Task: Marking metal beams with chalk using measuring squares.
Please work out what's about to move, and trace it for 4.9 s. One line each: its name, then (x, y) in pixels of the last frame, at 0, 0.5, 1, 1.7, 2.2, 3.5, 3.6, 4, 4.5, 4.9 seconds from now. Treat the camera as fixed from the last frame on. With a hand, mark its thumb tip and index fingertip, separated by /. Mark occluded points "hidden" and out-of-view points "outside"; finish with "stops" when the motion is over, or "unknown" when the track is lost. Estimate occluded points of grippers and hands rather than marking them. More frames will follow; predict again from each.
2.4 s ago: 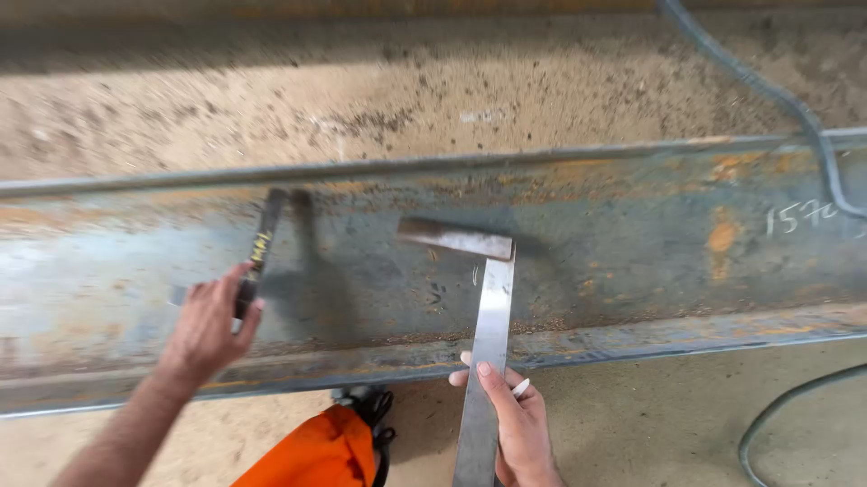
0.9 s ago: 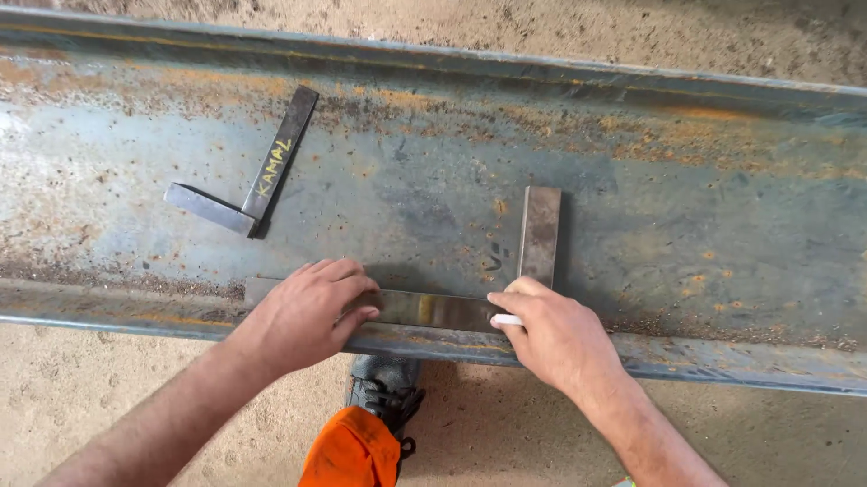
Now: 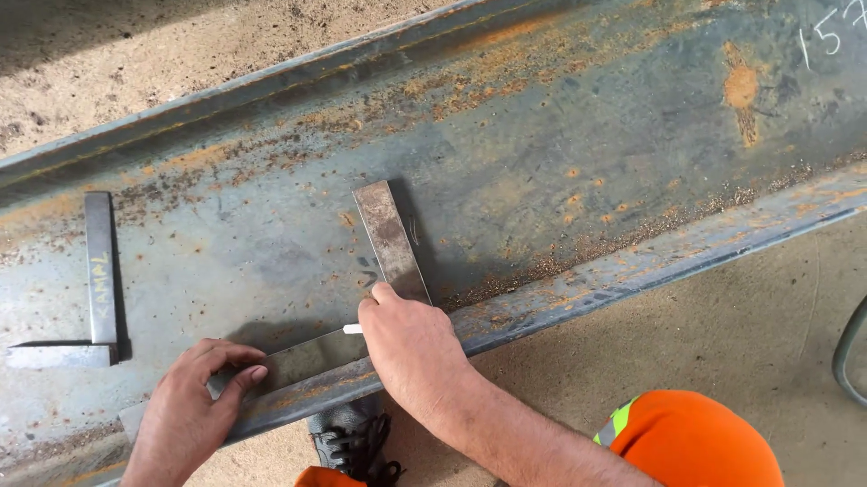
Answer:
large steel try square marked RRP RAJ: (314, 357) (315, 355) (314, 356) (335, 331) (337, 334) (346, 325) (346, 322) (346, 320) (343, 323) (323, 336)
white chalk stick: (354, 329) (352, 327) (354, 323) (447, 186) (410, 170) (419, 158) (412, 160) (447, 263) (450, 286) (459, 236)
left hand: (265, 371)/(257, 368) (269, 366)/(261, 362) (271, 365)/(262, 365) (295, 396)/(266, 325) (299, 397)/(267, 328) (306, 392)/(276, 322) (307, 388)/(277, 318) (304, 390)/(276, 317) (303, 386)/(271, 317) (290, 392)/(250, 320)
right hand: (383, 344)/(382, 329) (388, 353)/(389, 322) (386, 347)/(390, 315) (455, 206)/(454, 181) (414, 188)/(415, 171) (429, 180)/(425, 154) (421, 183)/(420, 161) (454, 280)/(463, 281) (466, 286)/(471, 296) (478, 258)/(478, 242)

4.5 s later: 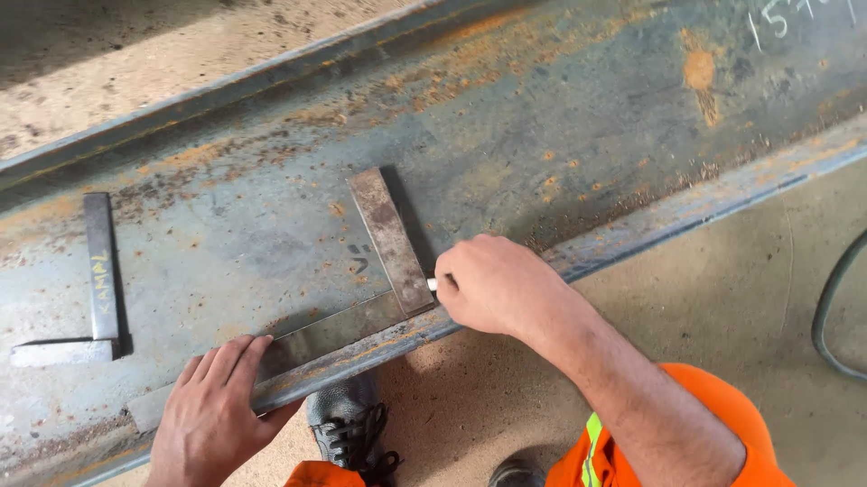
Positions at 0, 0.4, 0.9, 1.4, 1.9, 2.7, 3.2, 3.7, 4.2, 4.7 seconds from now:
large steel try square marked RRP RAJ: (333, 333) (315, 346) (293, 349) (252, 244) (214, 204) (169, 172) (191, 177) (188, 204) (211, 226) (207, 229)
white chalk stick: (433, 284) (438, 238) (459, 222) (518, 249) (353, 198) (323, 180) (349, 196) (367, 268) (351, 321) (361, 333)
left hand: (297, 398)/(263, 332) (286, 403)/(242, 335) (266, 414)/(222, 355) (216, 309)/(200, 310) (152, 281)/(141, 222) (130, 218)/(108, 184) (137, 229)/(123, 194) (125, 244)/(119, 211) (144, 270)/(143, 237) (149, 265)/(144, 242)
right hand: (448, 282)/(454, 292) (457, 257)/(455, 242) (454, 228)/(460, 218) (468, 259)/(496, 258) (319, 233)/(362, 186) (301, 203)/(338, 157) (313, 216)/(351, 167) (327, 273)/(380, 249) (330, 333)/(368, 304) (340, 339)/(376, 313)

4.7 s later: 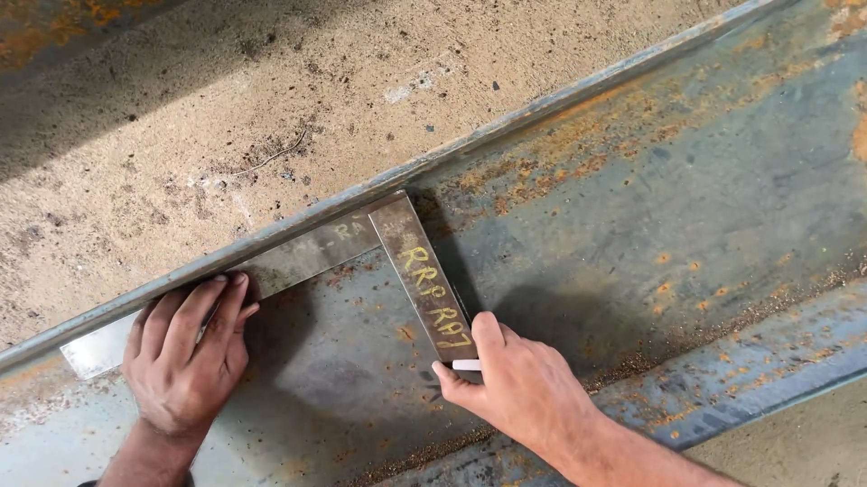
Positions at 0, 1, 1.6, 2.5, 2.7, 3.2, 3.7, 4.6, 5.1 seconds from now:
large steel try square marked RRP RAJ: (301, 258) (301, 257) (296, 253) (301, 254) (294, 254) (298, 258) (306, 258) (300, 244) (282, 293)
white chalk stick: (466, 365) (466, 366) (497, 273) (415, 208) (428, 236) (442, 239) (415, 210) (466, 288) (411, 283)
left hand: (249, 300)/(242, 278) (242, 309)/(242, 285) (244, 299)/(245, 279) (247, 298)/(247, 281) (247, 299)/(246, 281) (248, 296)/(247, 282) (254, 298)/(253, 284) (243, 290)/(242, 275) (213, 346)/(225, 321)
right hand: (444, 371)/(482, 342) (444, 374)/(483, 342) (508, 298)/(522, 273) (417, 251)/(423, 217) (437, 282)/(445, 262) (457, 268)/(453, 240) (423, 254)/(426, 220) (482, 303)/(493, 289) (390, 307)/(435, 278)

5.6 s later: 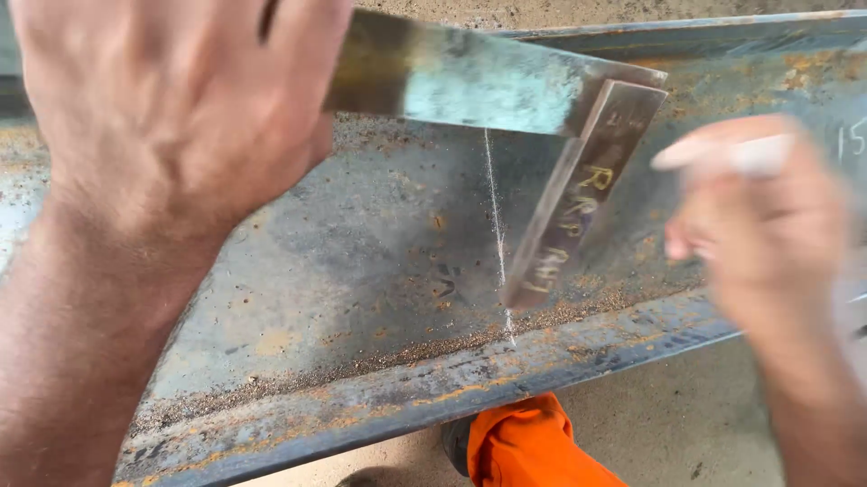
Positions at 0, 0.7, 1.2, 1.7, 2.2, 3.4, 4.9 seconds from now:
large steel try square marked RRP RAJ: (454, 78) (446, 288) (495, 185) (483, 193) (504, 187) (519, 209) (474, 237)
small steel try square marked KAMAL: (136, 205) (136, 205) (136, 205) (136, 205) (136, 205) (94, 229) (557, 168)
white chalk stick: (759, 156) (629, 425) (565, 336) (541, 334) (561, 346) (155, 204) (565, 182)
left hand: (269, 50)/(285, 38) (467, 279)/(470, 245) (511, 380)/(531, 348) (440, 354)/(451, 296) (437, 334)/(434, 283) (462, 343)/(445, 306) (422, 381)/(432, 336)
right hand: (696, 165)/(676, 174) (602, 440)/(596, 429) (537, 351)/(511, 340) (502, 349)/(480, 337) (528, 367)/(517, 368) (155, 251)/(129, 198) (561, 181)/(537, 152)

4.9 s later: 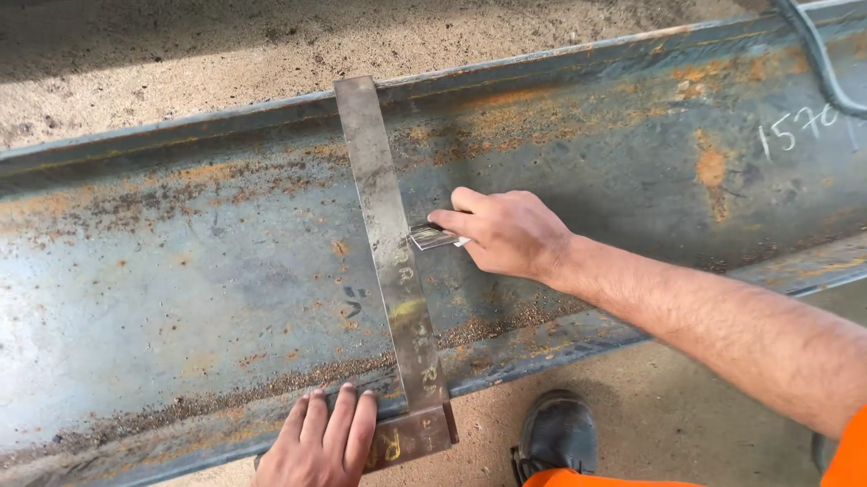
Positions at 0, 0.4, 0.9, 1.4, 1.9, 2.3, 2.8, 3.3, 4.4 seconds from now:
large steel try square marked RRP RAJ: (402, 291) (401, 295) (405, 295) (400, 301) (397, 306) (397, 310) stops
small steel try square marked KAMAL: (436, 235) (428, 218) (430, 217) (419, 221) (417, 223) stops
white chalk stick: (462, 241) (461, 239) (455, 243) (452, 248) (450, 251) (447, 253) (447, 255) (443, 258) (440, 257)
left hand: (358, 429)/(364, 386) (347, 438)/(361, 381) (359, 432)/(366, 378) (360, 439)/(366, 384) (358, 441)/(368, 384) (356, 441)/(367, 386) (352, 445)/(366, 387) stops
right hand: (458, 240)/(434, 218) (448, 241)/(442, 227) (458, 241)/(447, 232) (455, 240)/(441, 229) (455, 241)/(433, 225) (453, 245)/(430, 225) (453, 251)/(438, 240) (452, 254)/(438, 244) (443, 253)/(433, 243)

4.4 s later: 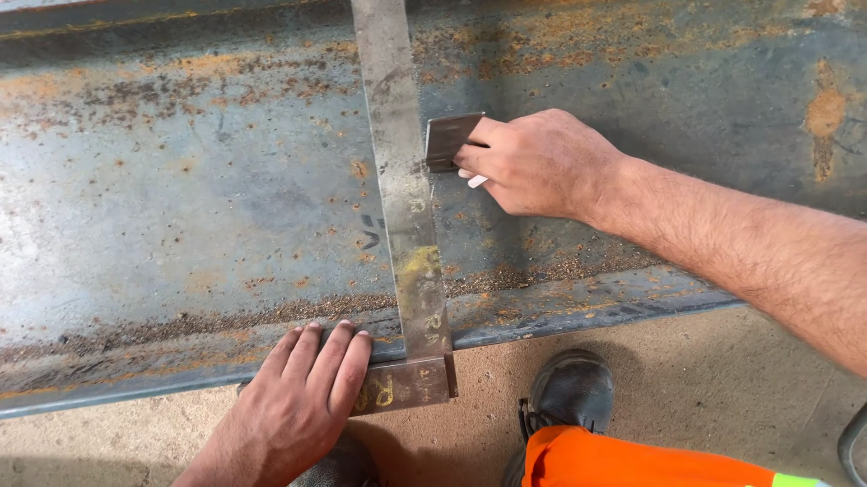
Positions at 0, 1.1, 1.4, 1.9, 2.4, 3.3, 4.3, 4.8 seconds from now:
large steel try square marked RRP RAJ: (413, 243) (413, 240) (418, 236) (413, 236) (420, 244) (421, 229) stops
small steel try square marked KAMAL: (448, 143) (451, 139) (455, 136) (444, 136) (396, 184) stops
white chalk stick: (477, 181) (482, 179) (482, 177) (480, 170) (474, 353) (506, 372) (500, 419) (499, 381)
right hand: (483, 177)/(472, 162) (481, 179)/(467, 160) (486, 175)/(469, 162) (471, 183)/(469, 150) (483, 377)/(462, 338) (495, 383)/(500, 361) (482, 422)/(483, 398) (490, 384)/(491, 368)

